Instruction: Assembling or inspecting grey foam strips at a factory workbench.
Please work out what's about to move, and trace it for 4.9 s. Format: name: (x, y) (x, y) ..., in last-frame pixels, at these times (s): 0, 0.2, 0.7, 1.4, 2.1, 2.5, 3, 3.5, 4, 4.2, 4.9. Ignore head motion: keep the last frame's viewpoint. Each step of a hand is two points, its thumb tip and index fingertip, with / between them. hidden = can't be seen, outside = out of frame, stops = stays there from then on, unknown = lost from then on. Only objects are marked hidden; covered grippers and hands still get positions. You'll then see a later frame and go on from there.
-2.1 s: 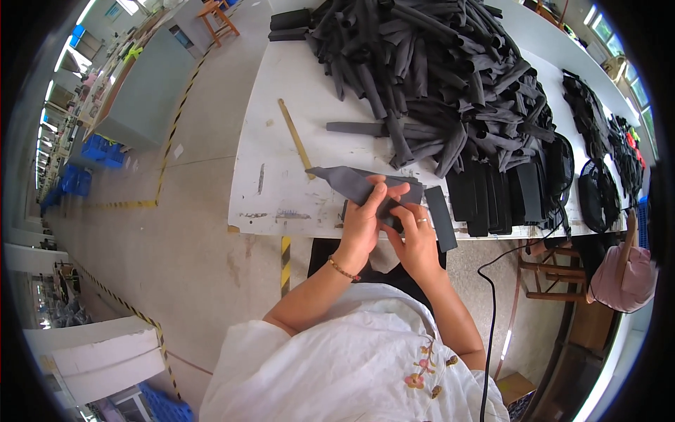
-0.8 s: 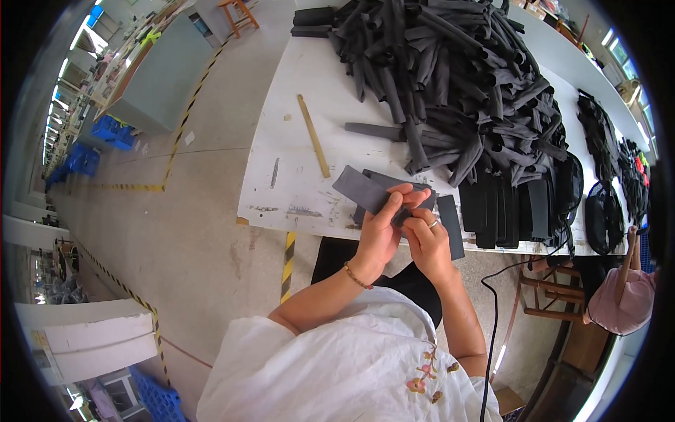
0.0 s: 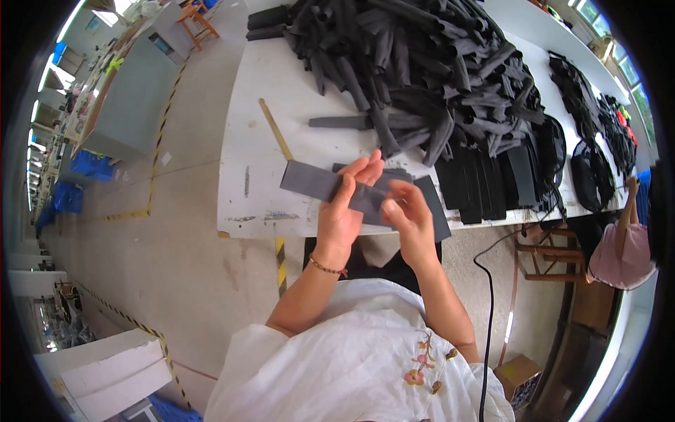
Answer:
grey fabric sleeve: (332, 187) (348, 191) (357, 200) (382, 185) (382, 185) (382, 185) (382, 185) hidden hidden hidden hidden
grey fabric sleeve: (383, 131) (383, 131) (383, 131) (383, 131) (367, 140) (360, 152) (359, 159) (364, 165) (341, 158) (341, 167) (339, 173)
black foam strip: (435, 206) (435, 206) (435, 206) (430, 201) (431, 213) (426, 196) (415, 194) (406, 183) (392, 200) stops
left hand: (348, 175)/(368, 158) (329, 175)/(342, 163) (323, 178)/(330, 173) (361, 138)/(355, 142) (366, 141)/(369, 140) (365, 150)/(368, 144) (365, 157)/(366, 147) (374, 167)/(377, 151) (385, 169)/(392, 160) (385, 174)/(398, 176) (378, 175)/(384, 180)
right hand: (380, 203)/(381, 205) (386, 202)/(389, 195) (393, 208)/(394, 206) (426, 210)/(436, 204) (443, 230)/(445, 218) (417, 212)/(438, 195) (414, 211)/(424, 186) (424, 197)/(420, 184) (383, 212)/(394, 189) (381, 212)/(389, 197) (391, 219)/(397, 211)

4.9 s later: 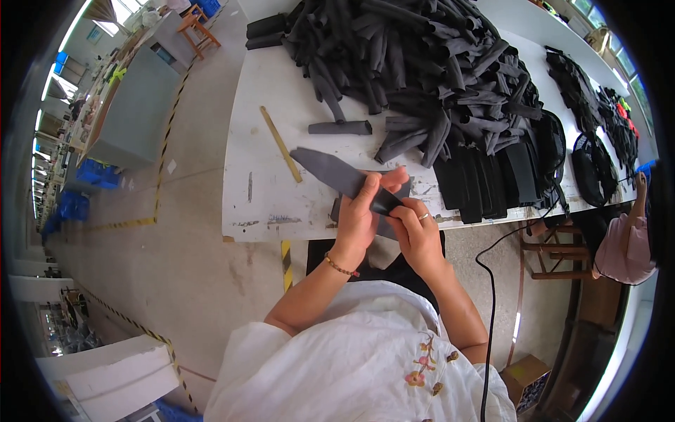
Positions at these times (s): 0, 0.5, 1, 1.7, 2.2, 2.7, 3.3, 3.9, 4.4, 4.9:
grey fabric sleeve: (337, 175) (355, 186) (356, 188) (357, 176) (373, 186) (377, 178) (401, 187) stops
grey fabric sleeve: (340, 128) (340, 128) (340, 128) (340, 128) (340, 128) (340, 128) (345, 128) (365, 176) (382, 176) (342, 168)
black foam strip: hidden hidden hidden hidden hidden hidden (453, 174) (453, 174) (453, 174) (429, 185)
left hand: (376, 177)/(382, 181) (358, 167)/(372, 161) (366, 174)/(381, 167) (350, 164)/(369, 152) (337, 170)/(343, 165) (310, 141)/(315, 139) (338, 131)/(337, 127) (354, 170)/(358, 165) (362, 184)/(359, 180) (341, 166)/(338, 160)
right hand: (391, 219)/(396, 211) (391, 224)/(398, 216) (392, 216)/(400, 212) (390, 199)/(394, 202) (400, 202)/(404, 199) (404, 176)/(405, 177) (442, 189)/(452, 177) (397, 186)/(390, 176) (412, 181)/(418, 178) (427, 206)/(433, 197)

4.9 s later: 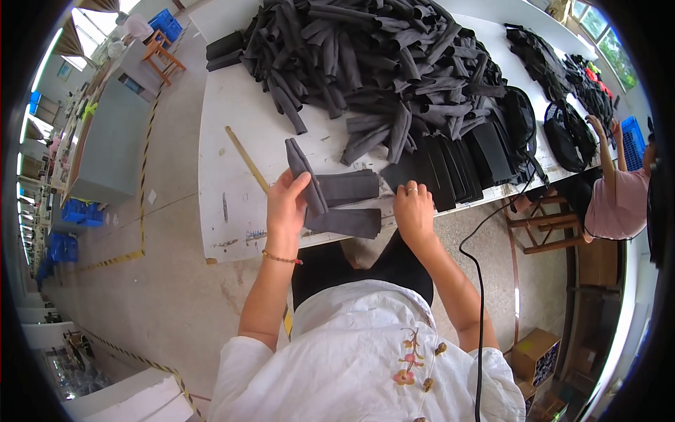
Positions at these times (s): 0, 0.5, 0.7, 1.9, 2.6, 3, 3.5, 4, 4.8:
grey fabric sleeve: (306, 176) (317, 174) (318, 175) (318, 175) (297, 179) (309, 185) (319, 186) (316, 190) (309, 186)
black foam strip: (399, 179) (411, 185) (407, 193) (358, 188) (355, 206) (357, 207) hidden hidden hidden
left hand: (306, 174)/(302, 169) (316, 169)/(322, 168) (321, 170)/(323, 166) (341, 181)/(332, 164) (332, 179)/(345, 172) (342, 185)/(356, 178) (334, 176)/(347, 167) (336, 180)/(349, 170) (317, 174)/(335, 159)
right hand: (400, 200)/(405, 190) (424, 212)/(424, 200) (410, 206)/(412, 191) (373, 204)/(370, 183) (365, 224)/(370, 209) (364, 221)/(368, 211) (366, 213)/(372, 208) (366, 209)/(372, 206) (353, 205)/(358, 202)

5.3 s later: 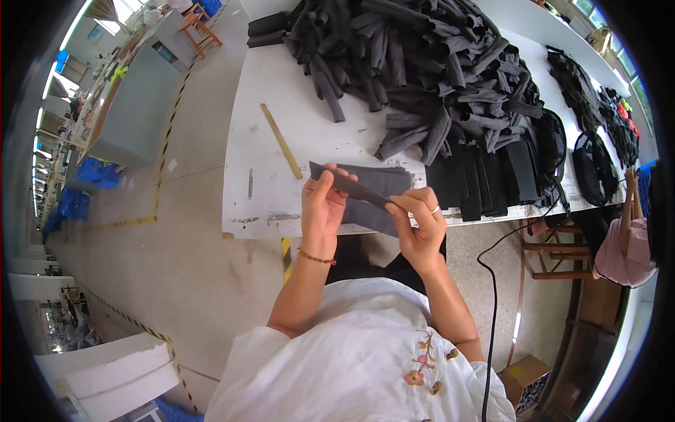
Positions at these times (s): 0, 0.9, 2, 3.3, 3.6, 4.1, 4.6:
grey fabric sleeve: (351, 187) (376, 215) stops
grey fabric sleeve: (331, 99) (331, 99) (331, 99) (332, 137) (341, 147) (357, 157) (357, 159)
black foam strip: hidden hidden (440, 176) (422, 179) (392, 183) (394, 177) (400, 181)
left hand: (329, 173)/(338, 164) (358, 229)/(367, 207) (364, 189)/(378, 163) (336, 135)/(336, 132) (343, 145)/(348, 138) (358, 154)/(363, 144) (370, 165)/(369, 145)
right hand: (390, 204)/(396, 200) (391, 232)/(406, 204) (414, 182)/(426, 174) (417, 199)/(426, 185) (398, 204)/(406, 186) (410, 193)/(404, 173) (401, 194)/(403, 167)

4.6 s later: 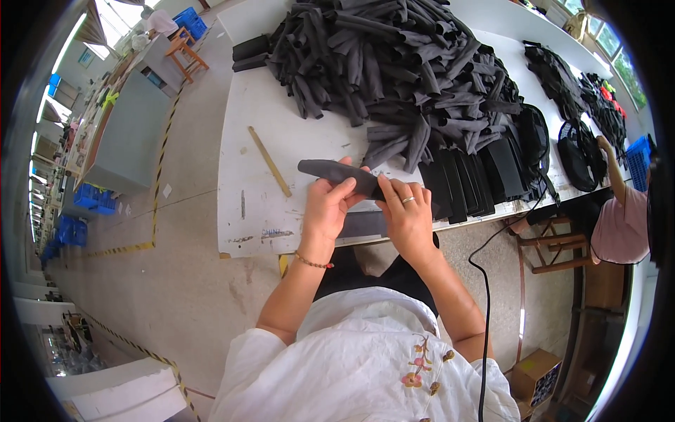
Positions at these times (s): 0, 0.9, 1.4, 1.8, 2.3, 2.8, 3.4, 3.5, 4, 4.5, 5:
grey fabric sleeve: (337, 174) (321, 182) (309, 185) (311, 183) (328, 185) (327, 187) (326, 185) (326, 186) (301, 184) (326, 198) (339, 206)
black foam strip: (381, 191) (368, 205) (360, 201) (360, 204) (377, 203) hidden hidden hidden hidden hidden hidden
left hand: (352, 178)/(350, 160) (355, 181)/(366, 176) (343, 179)/(356, 174) (349, 181)/(359, 177) (335, 171)/(346, 159) (345, 179)/(356, 167) (341, 175)/(353, 165) (340, 176)/(353, 166) (308, 168)/(320, 152) (293, 187)/(296, 181) (305, 191)/(305, 181)
right hand: (384, 203)/(382, 178) (367, 218)/(369, 202) (369, 215)/(375, 210) (368, 217)/(370, 207) (378, 217)/(384, 209) (371, 212)/(376, 206) (370, 214)/(373, 207) (370, 215)/(373, 208) (375, 200)/(373, 203) (359, 213)/(364, 205) (368, 210)/(371, 206)

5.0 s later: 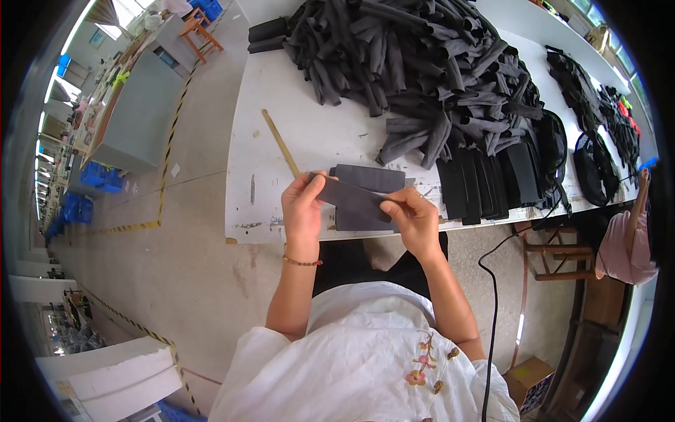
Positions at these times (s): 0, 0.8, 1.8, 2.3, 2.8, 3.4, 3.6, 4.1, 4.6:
grey fabric sleeve: (353, 198) (360, 186) (381, 181) stops
grey fabric sleeve: (400, 149) (400, 149) (400, 149) (407, 146) (401, 152) (366, 161) (364, 165) (336, 166) (346, 176)
black foam strip: hidden hidden (449, 179) (433, 196) (455, 212) (455, 212) (455, 212) (430, 191) (438, 196)
left hand: (320, 180)/(320, 169) (324, 170)/(332, 167) (340, 153)/(337, 148) (397, 145)/(394, 143) (390, 153)/(387, 153) (373, 158)/(372, 156) (369, 162)/(372, 159) (341, 157)/(345, 156) (348, 164)/(354, 165)
right hand: (384, 205)/(387, 201) (396, 197)/(394, 184) (419, 182)/(429, 176) (430, 210)/(440, 195) (408, 179)/(416, 168) (395, 182)/(402, 179) (392, 177)/(399, 179) (430, 203)/(437, 191) (443, 200)/(447, 197)

